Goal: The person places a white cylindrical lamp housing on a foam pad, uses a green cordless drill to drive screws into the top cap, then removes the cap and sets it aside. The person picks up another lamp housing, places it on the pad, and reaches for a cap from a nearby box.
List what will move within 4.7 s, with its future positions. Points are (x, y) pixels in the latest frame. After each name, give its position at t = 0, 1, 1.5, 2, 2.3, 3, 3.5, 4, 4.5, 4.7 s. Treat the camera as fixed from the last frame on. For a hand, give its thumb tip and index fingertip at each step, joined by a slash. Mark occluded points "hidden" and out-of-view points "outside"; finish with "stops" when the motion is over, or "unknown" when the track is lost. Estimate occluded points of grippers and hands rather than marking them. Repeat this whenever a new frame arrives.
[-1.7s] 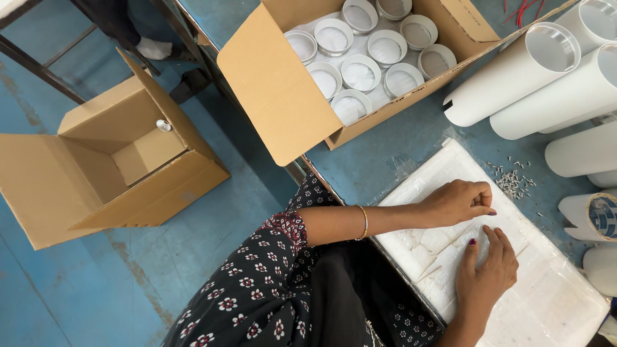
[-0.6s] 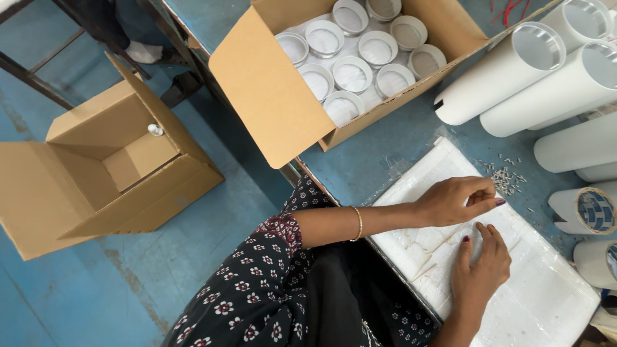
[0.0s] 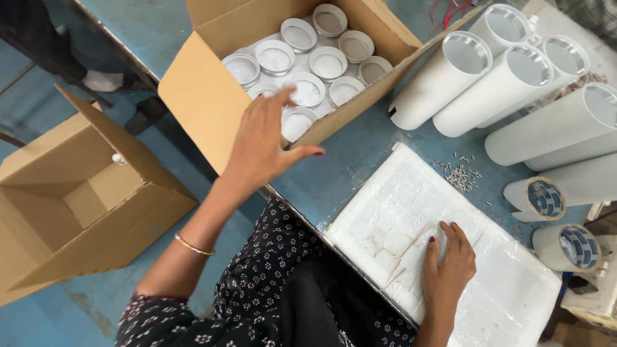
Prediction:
cardboard box of white caps: (299, 77) (290, 66) (225, 41) (234, 46) stops
left hand: (321, 152)/(291, 91) (297, 123)/(277, 123) (242, 93)/(221, 84) (370, 196)/(379, 175) (403, 205)/(402, 165) (397, 208)/(400, 171) (396, 207)/(400, 171) (398, 206)/(400, 170) stops
right hand: (432, 241)/(443, 224) (434, 243)/(444, 226) (434, 243)/(445, 226) (434, 245)/(445, 227) (422, 241)/(447, 221) (405, 246)/(425, 228) (393, 250)/(407, 237) (412, 248)/(416, 238) (411, 252)/(415, 232) (412, 254)/(414, 231)

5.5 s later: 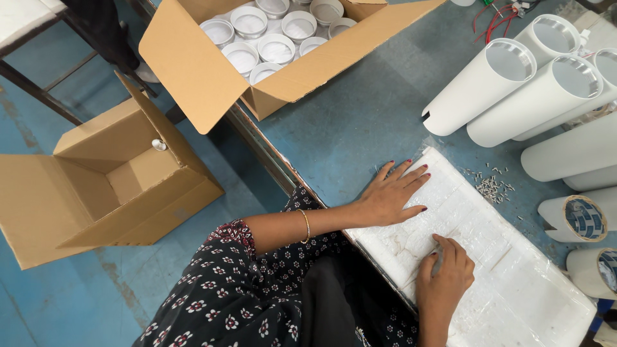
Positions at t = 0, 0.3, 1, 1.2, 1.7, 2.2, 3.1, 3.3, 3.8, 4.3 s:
left hand: (423, 210)/(425, 174) (423, 210)/(425, 174) (424, 211)/(426, 174) (424, 211)/(427, 175) (423, 210)/(425, 173) (420, 209)/(424, 174) (422, 209)/(425, 174) (421, 210)/(425, 174) (421, 208)/(424, 172) (384, 213)/(401, 188)
right hand: (432, 257)/(435, 236) (432, 256)/(435, 236) (433, 257)/(437, 237) (434, 257)/(436, 237) (433, 256)/(436, 236) (430, 257)/(434, 239) (430, 256)/(435, 236) (431, 255)/(435, 237) (429, 254)/(434, 236) (481, 334)/(481, 323)

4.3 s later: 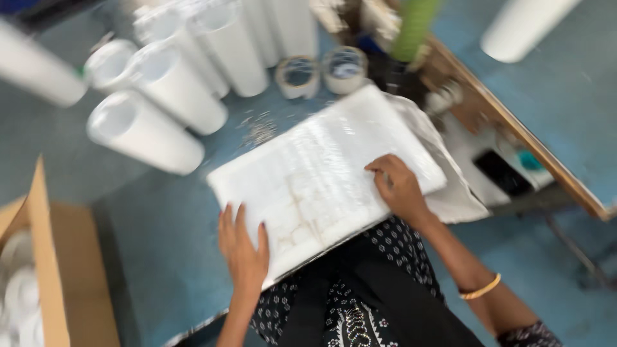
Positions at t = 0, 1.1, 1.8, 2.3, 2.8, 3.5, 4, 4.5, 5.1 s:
left hand: (262, 226)/(242, 207) (259, 253)/(259, 242) (252, 237)/(255, 230) (260, 212)/(265, 212) (256, 212)/(270, 208) stops
right hand: (377, 174)/(369, 171) (416, 175)/(410, 173) (413, 164)/(409, 166) (404, 153)/(402, 157) stops

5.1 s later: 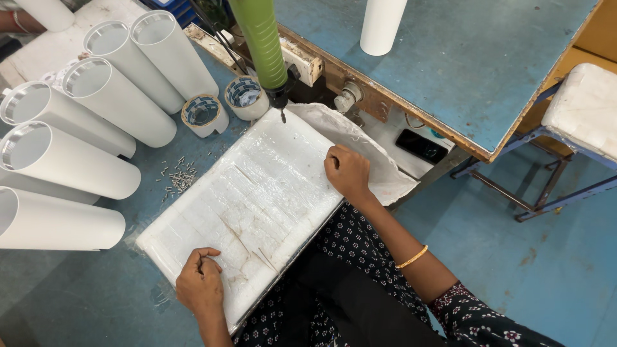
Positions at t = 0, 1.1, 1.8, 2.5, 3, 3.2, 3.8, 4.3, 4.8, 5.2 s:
white lamp housing with vented cap: (383, 21) (383, 21) (383, 21) (383, 21) (383, 21) (383, 21) (383, 21) (383, 21) outside (392, 74)
left hand: (204, 265)/(217, 254) (206, 263)/(218, 251) (210, 257)/(222, 247) (214, 252)/(225, 244) (214, 251)/(226, 244) (214, 251)/(226, 244) (213, 252)/(225, 244) (213, 256)/(224, 248) (212, 254)/(223, 246) (223, 240)/(216, 231)
right hand: (332, 158)/(330, 161) (331, 155)/(330, 158) (333, 148)/(332, 148) (338, 145)/(338, 149) (338, 143)/(340, 148) (338, 143)/(339, 148) (338, 144)/(340, 150) (339, 142)/(335, 144) outside (395, 82)/(432, 53)

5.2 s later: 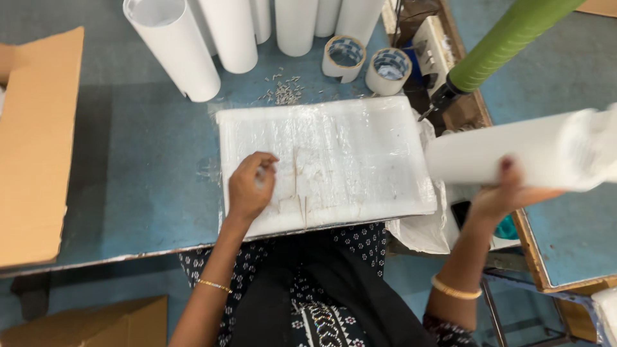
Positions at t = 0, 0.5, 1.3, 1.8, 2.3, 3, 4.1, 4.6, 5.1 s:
white lamp housing with vented cap: (521, 154) (308, 164) (300, 165) (305, 163) (310, 163) (312, 163) (310, 163) (311, 163) (293, 184)
green electric screwdriver: (501, 46) (501, 46) (501, 46) (501, 46) (482, 49) (383, 46) (389, 67) (374, 53) (388, 45)
left hand: (275, 171)/(276, 159) (318, 203)/(291, 139) (314, 204)/(292, 141) (314, 206)/(292, 143) (315, 207)/(295, 144) (316, 207)/(296, 145) (315, 208)/(297, 146) (315, 206)/(297, 145) (323, 146)/(320, 124)
right hand: (518, 164)/(574, 166) (294, 185)/(338, 137) (299, 145)/(307, 95) (291, 88)/(311, 95) (490, 9)/outside (379, 1)/(389, 17) (408, 26)/(407, 8) (369, 21)/(374, 20) outside

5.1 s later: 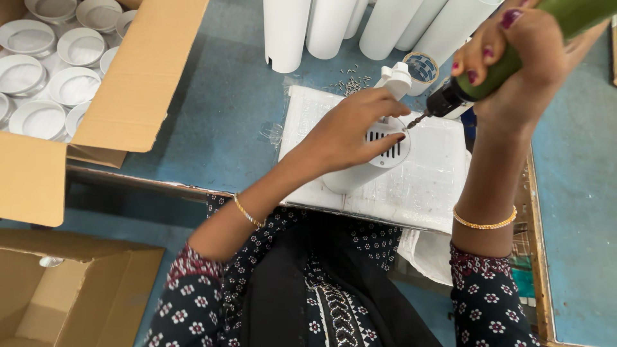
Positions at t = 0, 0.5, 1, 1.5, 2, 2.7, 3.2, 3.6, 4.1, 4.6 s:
green electric screwdriver: (516, 53) (525, 97) (510, 103) (499, 114) (501, 106) (528, 97) (539, 110) (533, 114) (531, 76) (455, 40)
left hand: (396, 136)/(399, 116) (408, 130)/(402, 124) (403, 121)/(406, 117) (407, 125)/(404, 117) (404, 121)/(403, 116) (408, 121)/(410, 110) (415, 134)/(411, 114) (407, 130)/(404, 126) (369, 124)/(355, 71) (372, 146)/(362, 100)
right hand: (522, 12)/(514, 19) (521, 64)/(527, 49) (494, 76)/(506, 66) (476, 90)/(504, 73) (487, 71)/(510, 65) (523, 48)/(527, 54) (542, 65)/(551, 66) (541, 81)/(553, 79) (532, 35)/(551, 16) (448, 10)/outside

